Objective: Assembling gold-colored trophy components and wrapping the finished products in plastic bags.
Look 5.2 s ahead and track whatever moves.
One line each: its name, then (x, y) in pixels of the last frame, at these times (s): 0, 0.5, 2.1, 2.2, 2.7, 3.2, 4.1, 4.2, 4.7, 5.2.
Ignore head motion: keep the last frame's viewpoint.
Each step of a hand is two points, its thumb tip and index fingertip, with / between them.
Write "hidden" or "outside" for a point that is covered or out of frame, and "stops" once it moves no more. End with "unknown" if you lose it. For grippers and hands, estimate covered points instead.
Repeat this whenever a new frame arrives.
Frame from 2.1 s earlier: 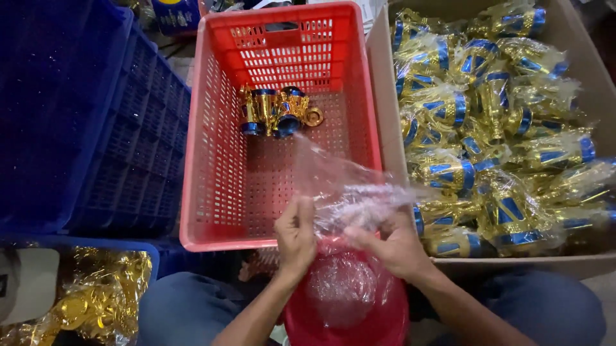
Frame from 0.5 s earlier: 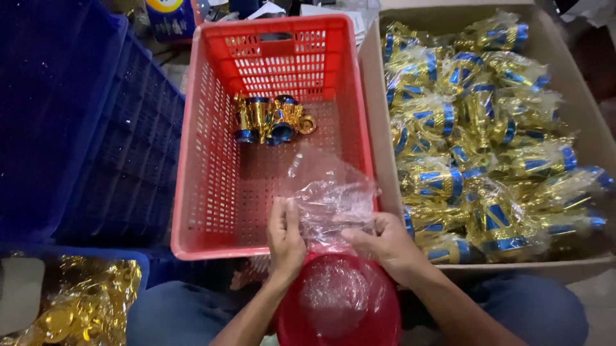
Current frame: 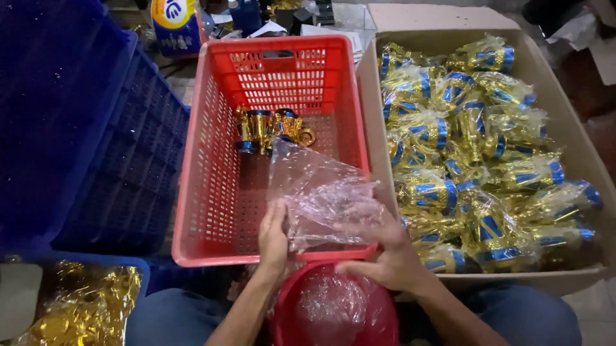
clear plastic bag: (320, 197) (368, 203) (302, 217) (302, 217) (290, 211) (297, 218) (319, 174) (319, 181) (335, 180) (340, 178)
gold and blue trophy cup: (284, 135) (284, 135) (329, 126) (321, 126) (330, 128) (317, 122) (333, 207) (337, 208) (347, 211) (344, 213)
round gold trophy lid: (305, 137) (305, 137) (305, 137) (305, 137) (319, 137) (331, 139) (395, 149) (400, 159) (368, 184) (362, 196)
left hand: (282, 203)/(281, 197) (312, 233)/(306, 228) (307, 224)/(306, 226) (316, 220)/(308, 228) (288, 219)/(295, 224) (275, 221)/(275, 225) (338, 238)/(315, 208) (342, 237)/(321, 204) (354, 237)/(333, 210) (359, 239)/(339, 209)
right hand: (345, 262)/(341, 229) (385, 206)/(365, 222) (326, 131)/(322, 134) (322, 128)/(313, 129) (335, 140)/(331, 143) (319, 115)/(316, 112) (389, 174)/(403, 139) (402, 167)/(414, 148) (380, 191)/(385, 187) (369, 222)/(374, 192)

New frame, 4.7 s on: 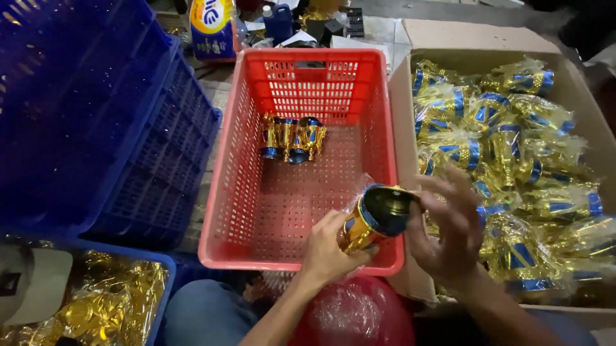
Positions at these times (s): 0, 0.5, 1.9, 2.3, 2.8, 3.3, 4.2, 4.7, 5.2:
clear plastic bag: (360, 189) (366, 187) (379, 194) (380, 200) (379, 200) (380, 198) (335, 215) (344, 216) (342, 205)
gold and blue trophy cup: (371, 221) (368, 223) (373, 242) (373, 247) (372, 249) (369, 253) (395, 211) (382, 207) (357, 225)
round gold trophy lid: (397, 196) (389, 208) (398, 229) (408, 239) (407, 243) (398, 242) (431, 205) (411, 207) (371, 228)
left hand: (377, 248)/(356, 219) (382, 249)/(362, 218) (373, 274)/(371, 234) (372, 281)/(371, 236) (372, 282)/(370, 244) (372, 282)/(371, 247) (330, 206)/(333, 196) (347, 217)/(352, 195) (331, 197)/(338, 192)
right hand: (409, 204)/(417, 201) (396, 233)/(404, 204) (399, 269)/(405, 214) (404, 278)/(411, 230) (405, 283)/(396, 224) (404, 289)/(397, 224) (402, 237)/(449, 194) (378, 226)/(424, 197) (354, 248)/(372, 218)

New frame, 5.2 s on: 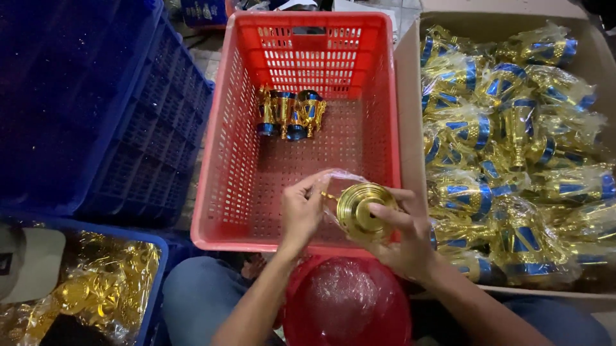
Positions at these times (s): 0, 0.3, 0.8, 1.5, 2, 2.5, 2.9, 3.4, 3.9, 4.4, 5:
clear plastic bag: (339, 187) (330, 193) (362, 194) (384, 170) (389, 175) (371, 174) (322, 182) (321, 197) (349, 197) (345, 195) (357, 195)
gold and blue trophy cup: (354, 210) (350, 214) (352, 206) (369, 165) (375, 161) (351, 184) (327, 181) (318, 200) (339, 200) (339, 202) (353, 198)
round gold trophy lid: (369, 211) (353, 205) (352, 190) (402, 157) (407, 157) (357, 161) (324, 163) (298, 175) (338, 167) (318, 175) (352, 163)
left hand: (327, 179)/(335, 174) (333, 191)/(336, 179) (366, 209)/(375, 205) (401, 237)/(360, 234) (402, 254)/(387, 265) (379, 211)/(365, 220) (323, 185)/(335, 199) (325, 182)/(325, 208) (326, 180)/(314, 199) (343, 184)/(326, 206) (305, 184)/(303, 193)
right hand: (350, 233)/(370, 202) (345, 231)/(351, 195) (358, 208)/(371, 212) (375, 170)/(411, 142) (379, 168)/(419, 146) (360, 226)/(356, 223) (334, 193)/(345, 179) (364, 180)/(369, 161) (395, 184)/(406, 190) (359, 172)/(376, 184) (416, 199)/(433, 214)

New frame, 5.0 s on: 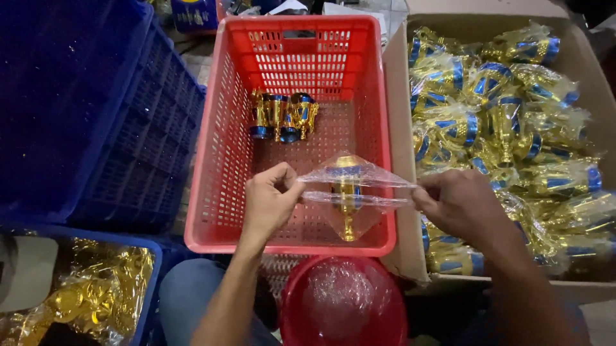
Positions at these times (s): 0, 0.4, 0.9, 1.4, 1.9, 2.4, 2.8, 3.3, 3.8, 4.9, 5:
clear plastic bag: (351, 194) (360, 198) (357, 227) (363, 258) (364, 251) (347, 257) (357, 258) (368, 258) (371, 246) (360, 229) (361, 230)
gold and blue trophy cup: (347, 197) (361, 203) (364, 236) (365, 260) (366, 255) (349, 262) (359, 261) (369, 261) (373, 252) (361, 232) (363, 233)
round gold trophy lid: (346, 162) (359, 169) (358, 191) (350, 199) (343, 206) (332, 201) (342, 207) (353, 213) (363, 202) (353, 189) (356, 189)
left hand: (300, 183)/(298, 192) (291, 200)/(278, 210) (297, 186)/(296, 199) (376, 243)/(366, 222) (355, 212)/(358, 212) (347, 218)/(369, 181) (383, 223)/(397, 190) (348, 218)/(356, 218) (367, 234)/(365, 222) (350, 214)/(354, 209) (352, 213)/(355, 212)
right hand: (409, 196)/(426, 211) (433, 203)/(438, 222) (414, 189)/(379, 186) (364, 208)/(366, 233) (353, 228)/(361, 231) (348, 235)/(333, 238) (340, 253)/(330, 252) (351, 240)/(338, 236) (360, 228)/(356, 226) (356, 217)/(350, 205) (361, 219)/(352, 208)

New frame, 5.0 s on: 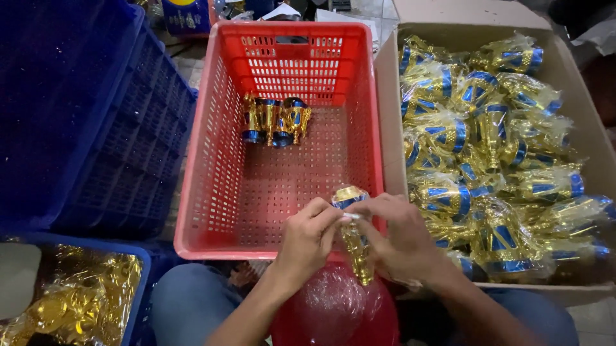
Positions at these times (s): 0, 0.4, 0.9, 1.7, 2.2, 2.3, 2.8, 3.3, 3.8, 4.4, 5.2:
clear plastic bag: (353, 235) (351, 241) (352, 234) (340, 234) (339, 230) (340, 229) (357, 239) (359, 241) (360, 240) (366, 230) (363, 237)
gold and blue trophy cup: (355, 238) (351, 243) (353, 237) (341, 236) (339, 230) (340, 231) (358, 242) (361, 245) (361, 242) (368, 232) (365, 240)
left hand: (344, 218)/(347, 217) (345, 210)/(349, 216) (340, 206)/(341, 213) (330, 196)/(332, 205) (324, 192)/(327, 199) (324, 187)/(326, 195) (343, 210)/(339, 218) (357, 229)/(356, 230) (350, 219)/(355, 216) (352, 215)/(352, 216) (355, 216)/(351, 221)
right hand: (353, 225)/(344, 213) (358, 229)/(351, 219) (357, 218)/(357, 213) (355, 217)/(341, 219) (360, 228)/(366, 235) (353, 230)/(361, 239) (344, 232)/(343, 220) (346, 236)/(350, 228) (358, 222)/(357, 224) (357, 222)/(369, 209) (359, 222)/(361, 219)

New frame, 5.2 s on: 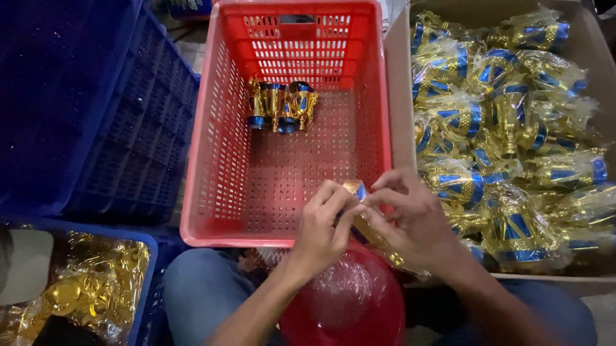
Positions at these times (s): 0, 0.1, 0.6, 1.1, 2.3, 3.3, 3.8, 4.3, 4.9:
clear plastic bag: (372, 226) (375, 226) (368, 239) (368, 249) (584, 155) outside (548, 187) (548, 187) hidden
gold and blue trophy cup: (373, 229) (376, 229) (368, 241) (368, 251) (577, 159) outside (548, 187) (548, 187) hidden
round gold trophy lid: (352, 186) (359, 188) (359, 193) (378, 205) (605, 153) outside (524, 168) (524, 168) hidden
left hand: (363, 205)/(359, 210) (367, 206)/(363, 210) (368, 203)/(367, 206) (371, 209)/(368, 215) (317, 189)/(325, 182) (295, 185)/(306, 179) (273, 186)/(285, 179) (265, 180)/(275, 185) (283, 193)/(294, 197)
right hand: (367, 211)/(369, 208) (371, 212)/(372, 211) (366, 224)/(368, 216) (375, 230)/(390, 236) (536, 181)/(601, 139) (608, 219)/outside (531, 213)/(568, 169) (545, 216)/(543, 183) (408, 299)/(402, 287)

